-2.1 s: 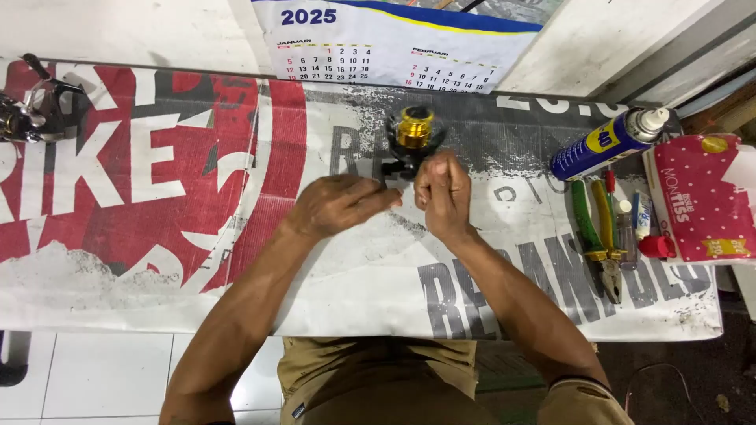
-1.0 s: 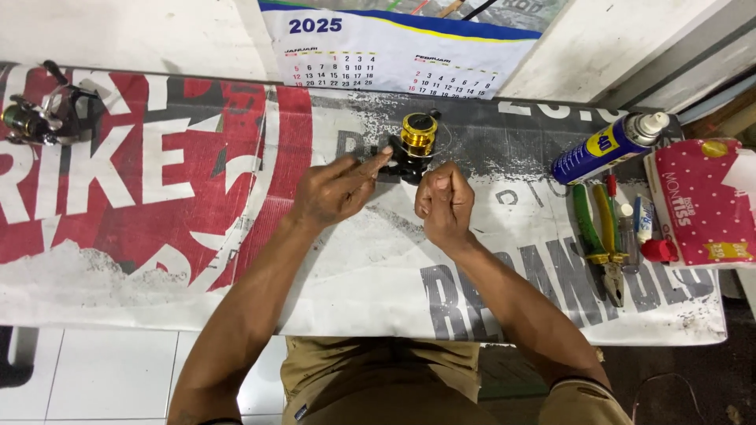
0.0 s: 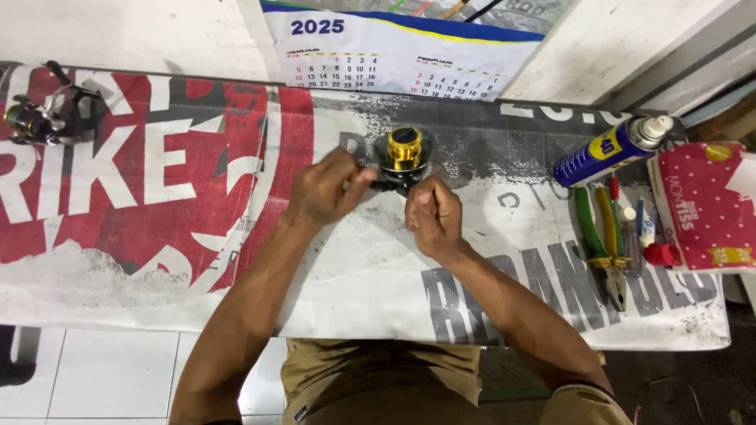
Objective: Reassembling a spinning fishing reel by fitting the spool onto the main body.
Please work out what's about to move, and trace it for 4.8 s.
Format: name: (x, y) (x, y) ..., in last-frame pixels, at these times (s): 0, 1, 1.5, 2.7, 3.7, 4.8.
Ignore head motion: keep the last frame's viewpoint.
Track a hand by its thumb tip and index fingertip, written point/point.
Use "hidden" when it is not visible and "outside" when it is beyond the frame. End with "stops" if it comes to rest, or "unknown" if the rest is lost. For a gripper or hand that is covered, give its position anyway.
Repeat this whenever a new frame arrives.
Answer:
black spinning reel with gold spool: (403, 158) (406, 161) (434, 139) (432, 145) (434, 145) (406, 165)
left hand: (372, 173)/(350, 188) (358, 157)/(346, 172) (403, 205)/(380, 216) (399, 208)/(394, 210) (412, 210)/(386, 213) (364, 172)/(352, 193)
right hand: (423, 189)/(414, 209) (432, 199)/(423, 215) (446, 184)/(436, 199) (446, 183)/(429, 197) (452, 192)/(438, 205) (413, 226)/(409, 238)

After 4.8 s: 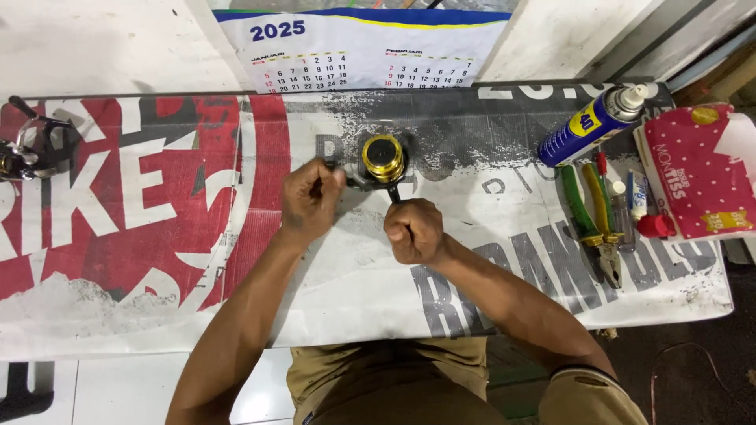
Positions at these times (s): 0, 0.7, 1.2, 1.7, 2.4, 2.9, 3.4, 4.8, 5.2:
black spinning reel with gold spool: (383, 161) (411, 132) (403, 140) (392, 150) (380, 157) (372, 161) (381, 158) (385, 154) (388, 151)
left hand: (341, 172)/(332, 194) (375, 194)/(368, 208) (371, 192)/(365, 217) (357, 173)/(340, 176) (345, 160)/(321, 170) (337, 160)/(321, 160) (351, 180)/(339, 162) (340, 160)/(309, 146) (331, 166)/(338, 155)
right hand: (394, 222)/(392, 235) (420, 183)/(412, 199) (420, 192)/(409, 209) (407, 203)/(402, 218) (399, 209)/(394, 226) (397, 213)/(394, 231) (410, 203)/(403, 222) stops

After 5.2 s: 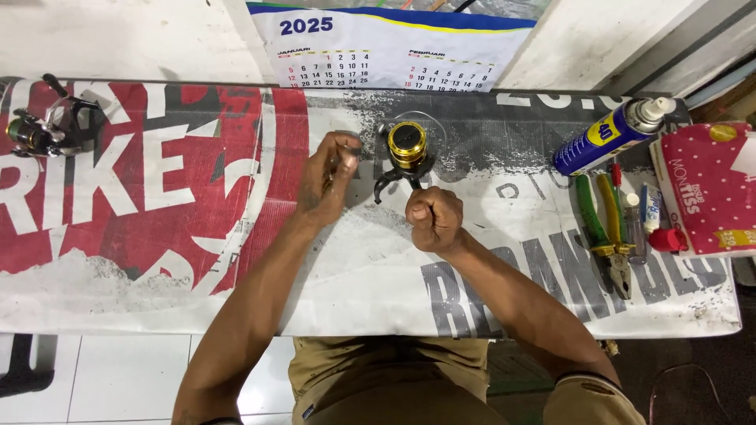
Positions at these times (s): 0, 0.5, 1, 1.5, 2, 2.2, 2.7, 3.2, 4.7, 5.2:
black spinning reel with gold spool: (406, 150) (394, 162) (358, 172) (361, 164) (367, 165) (366, 165) (364, 163) (362, 160) (364, 165) (367, 166)
left hand: (350, 161)/(356, 151) (380, 200)/(397, 159) (378, 198)/(366, 158) (380, 181)/(354, 141) (382, 183)/(358, 138) (378, 182)/(355, 138) (374, 183)/(352, 140) (375, 182)/(350, 139) (325, 131)/(353, 179) (332, 160)/(364, 164)
right hand: (419, 202)/(412, 219) (411, 228)/(404, 236) (376, 216)/(384, 196) (392, 183)/(392, 171) (386, 186)/(398, 156) (385, 185)/(395, 153) (382, 183)/(395, 149) (389, 177)/(390, 149) (393, 178)/(404, 148) (393, 178)/(401, 154)

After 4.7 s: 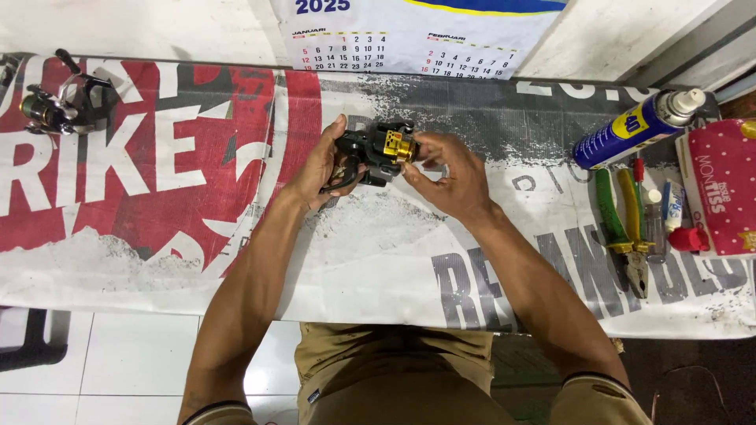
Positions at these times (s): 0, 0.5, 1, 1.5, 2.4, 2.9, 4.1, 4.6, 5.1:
left hand: (340, 115)/(366, 166) (346, 145)/(377, 151) (345, 134)/(381, 136) (356, 143)/(385, 146) (344, 136)/(382, 139) (354, 145)/(382, 145) stops
right hand: (407, 166)/(419, 135) (407, 166)/(416, 141) (404, 164)/(413, 133) (419, 154)/(414, 159) (405, 167)/(411, 135) (419, 158)/(412, 147) (415, 165)/(414, 145) (420, 156)/(409, 162) (418, 153)/(415, 161)

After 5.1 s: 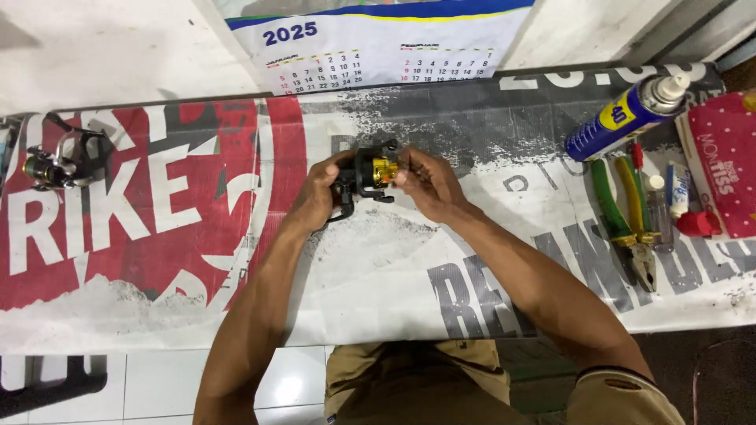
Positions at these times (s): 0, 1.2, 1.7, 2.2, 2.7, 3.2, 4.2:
right hand: (399, 168)/(399, 175) (394, 171)/(392, 149) (400, 164)/(392, 168) (400, 170)/(393, 150) (396, 176)/(400, 142) (391, 178)/(396, 143) (401, 176)/(401, 160)

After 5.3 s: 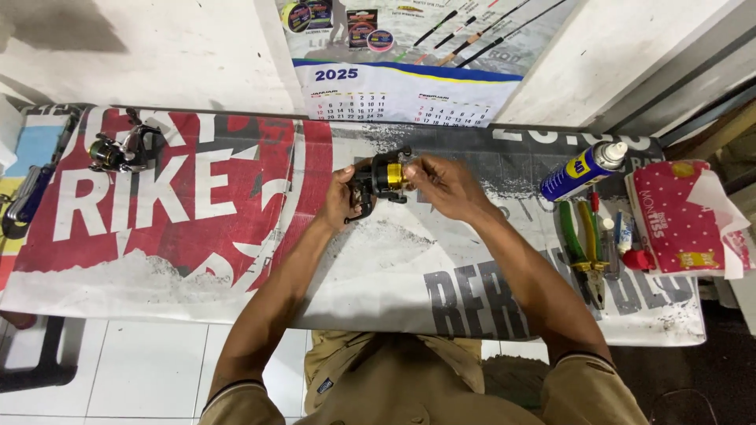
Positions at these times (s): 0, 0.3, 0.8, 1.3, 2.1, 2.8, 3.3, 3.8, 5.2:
black spinning reel with gold spool: (380, 177) (372, 145) (366, 138) (384, 108) (369, 140) (374, 145) (374, 144) (375, 148) (378, 149)
left hand: (348, 170)/(378, 165) (338, 116)/(376, 111) (341, 126)/(380, 132) (358, 106)/(363, 65) (347, 131)/(379, 136) (359, 140)/(377, 131) (352, 141)/(374, 132) (354, 148)/(372, 144) (358, 139)/(377, 134)
right hand: (417, 166)/(416, 180) (391, 134)/(391, 128) (376, 154)/(364, 112) (405, 124)/(408, 80) (382, 145)/(371, 114) (388, 144)/(389, 128) (405, 137)/(400, 125) (406, 136)/(406, 143) (393, 135)/(403, 140)

